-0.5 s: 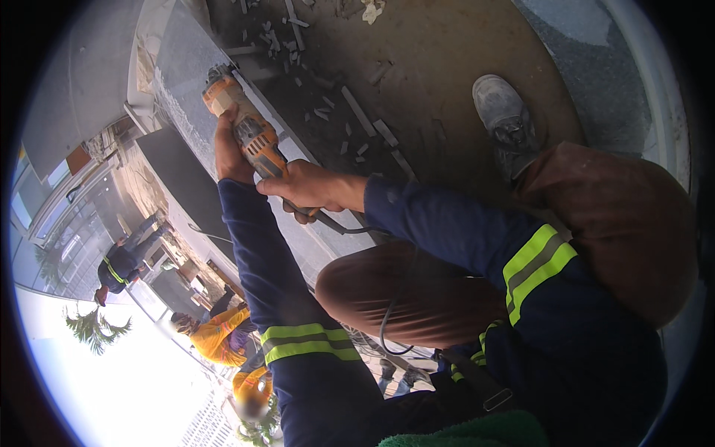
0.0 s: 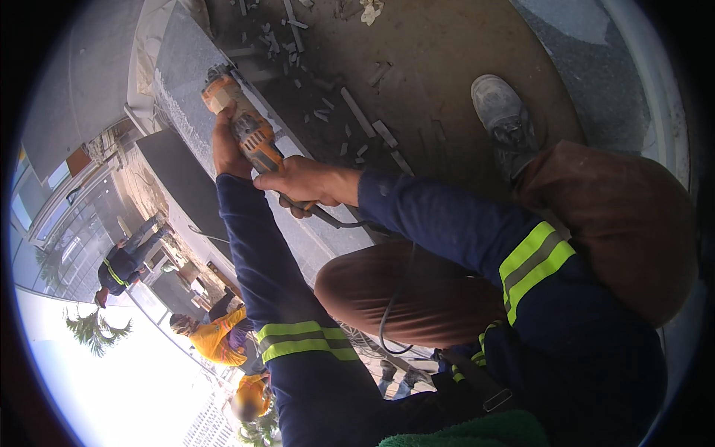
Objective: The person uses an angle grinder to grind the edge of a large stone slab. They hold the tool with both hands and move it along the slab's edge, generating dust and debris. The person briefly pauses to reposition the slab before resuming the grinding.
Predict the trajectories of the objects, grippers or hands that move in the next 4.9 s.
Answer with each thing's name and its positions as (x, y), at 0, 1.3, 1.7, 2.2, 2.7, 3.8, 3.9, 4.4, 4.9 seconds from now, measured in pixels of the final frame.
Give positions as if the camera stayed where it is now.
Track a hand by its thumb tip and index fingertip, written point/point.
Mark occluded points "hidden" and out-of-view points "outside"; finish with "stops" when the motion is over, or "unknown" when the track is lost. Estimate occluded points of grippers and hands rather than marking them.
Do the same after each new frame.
orange corded angle grinder: (249, 131) (259, 155) (259, 156) (262, 155) (253, 141) (260, 155) (259, 154) (282, 191) (273, 177)
left hand: (231, 104)/(247, 103) (240, 130)/(257, 129) (240, 131)/(259, 131) (241, 129)/(259, 131) (234, 113)/(251, 115) (238, 128)/(258, 129) (238, 126)/(258, 129) (260, 163)/(278, 161) (250, 150)/(270, 146)
right hand: (258, 185)/(275, 197) (276, 218)/(294, 231) (275, 220)/(292, 230) (279, 218)/(295, 230) (267, 200)/(282, 208) (281, 225)/(297, 233) (280, 225)/(295, 233) (308, 260)/(323, 266) (296, 246)/(313, 253)

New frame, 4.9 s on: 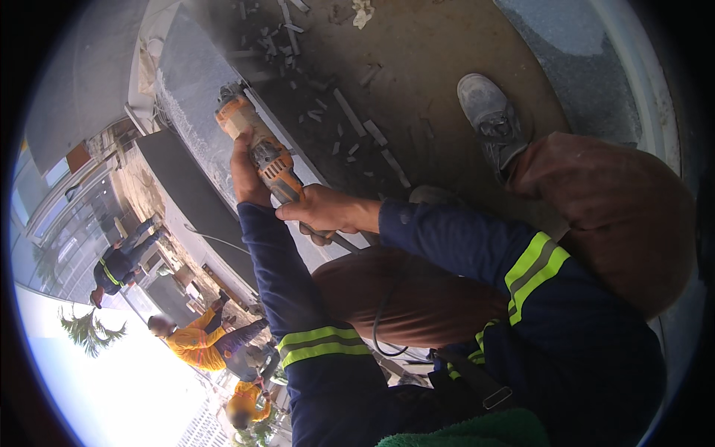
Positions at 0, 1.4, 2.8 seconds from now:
orange corded angle grinder: (265, 153) (256, 132) (278, 168)
left hand: (246, 130)/(263, 129) (241, 112)/(255, 113) (259, 145)/(275, 146)
right hand: (282, 214)/(298, 223) (265, 187)/(280, 195) (296, 226)/(310, 234)

